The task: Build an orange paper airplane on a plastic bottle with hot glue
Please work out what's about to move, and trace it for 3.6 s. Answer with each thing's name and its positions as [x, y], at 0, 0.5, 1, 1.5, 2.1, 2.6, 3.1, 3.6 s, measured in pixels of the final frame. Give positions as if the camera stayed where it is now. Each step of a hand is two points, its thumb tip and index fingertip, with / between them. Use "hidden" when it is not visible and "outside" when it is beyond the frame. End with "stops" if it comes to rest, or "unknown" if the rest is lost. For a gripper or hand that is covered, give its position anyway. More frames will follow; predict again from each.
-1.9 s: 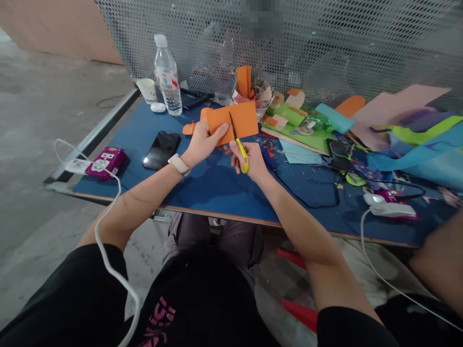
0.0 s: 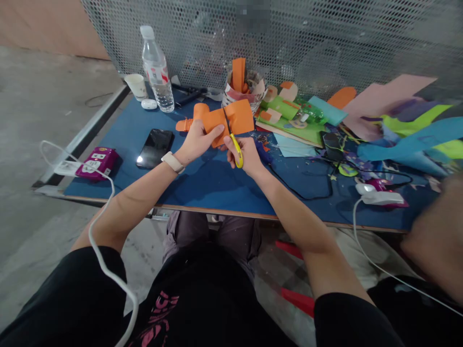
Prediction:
yellow-handled scissors: [232, 138] [231, 138] [233, 137] [232, 137] [233, 138] [233, 137] [269, 121] [248, 127]
orange paper piece: [227, 120] [220, 114] [223, 116] [226, 119] [226, 121] [223, 119] [218, 114] [211, 103]
left hand: [230, 123]/[217, 133] [227, 117]/[217, 126] [225, 127]/[216, 132] [220, 132]/[217, 134] [222, 133]/[219, 134] [225, 135]/[214, 135] [221, 124]/[212, 122] [214, 107]/[206, 114]
right hand: [217, 131]/[225, 152] [219, 134]/[224, 153] [220, 130]/[222, 151] [221, 133]/[225, 153] [219, 130]/[227, 153] [215, 132]/[227, 153] [251, 108]/[246, 126] [232, 120]/[240, 137]

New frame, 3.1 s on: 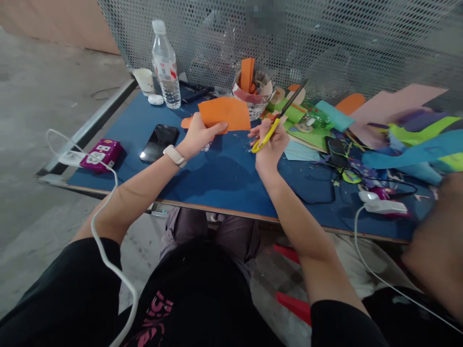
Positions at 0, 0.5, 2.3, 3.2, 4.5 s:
yellow-handled scissors: [276, 122] [254, 128] hidden hidden hidden
orange paper piece: [225, 113] [218, 101] [210, 108] [227, 143] [227, 151]
left hand: [228, 123]/[219, 121] [222, 106]/[213, 113] [224, 117]/[219, 121] [228, 123]/[220, 135] [232, 138]/[224, 142]
right hand: [259, 108]/[252, 126] [238, 119]/[246, 137] [244, 77]/[249, 86] [228, 133]/[232, 134] [224, 135]/[233, 140]

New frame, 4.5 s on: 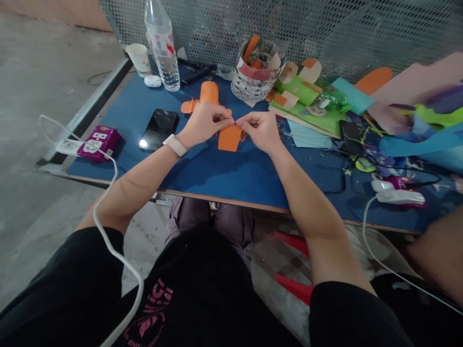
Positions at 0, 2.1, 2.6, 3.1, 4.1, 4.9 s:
orange paper piece: [230, 138] [224, 148] [224, 148] [224, 145] [232, 142] [233, 141]
right hand: [227, 120]/[237, 125] [223, 136]/[224, 138] [224, 135]/[224, 138] [224, 134]/[226, 137] [233, 124]/[234, 131] [232, 126]/[236, 127]

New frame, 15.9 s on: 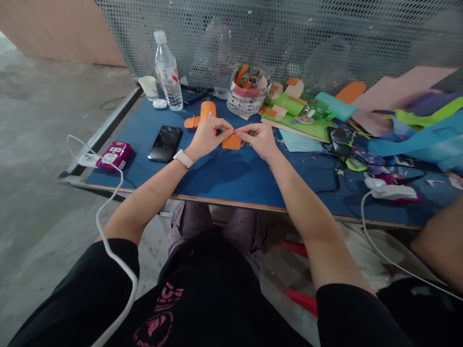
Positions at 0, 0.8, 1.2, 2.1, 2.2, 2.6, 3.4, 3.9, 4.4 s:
orange paper piece: [232, 142] [233, 140] [233, 138] [234, 137] [234, 136] [235, 136] stops

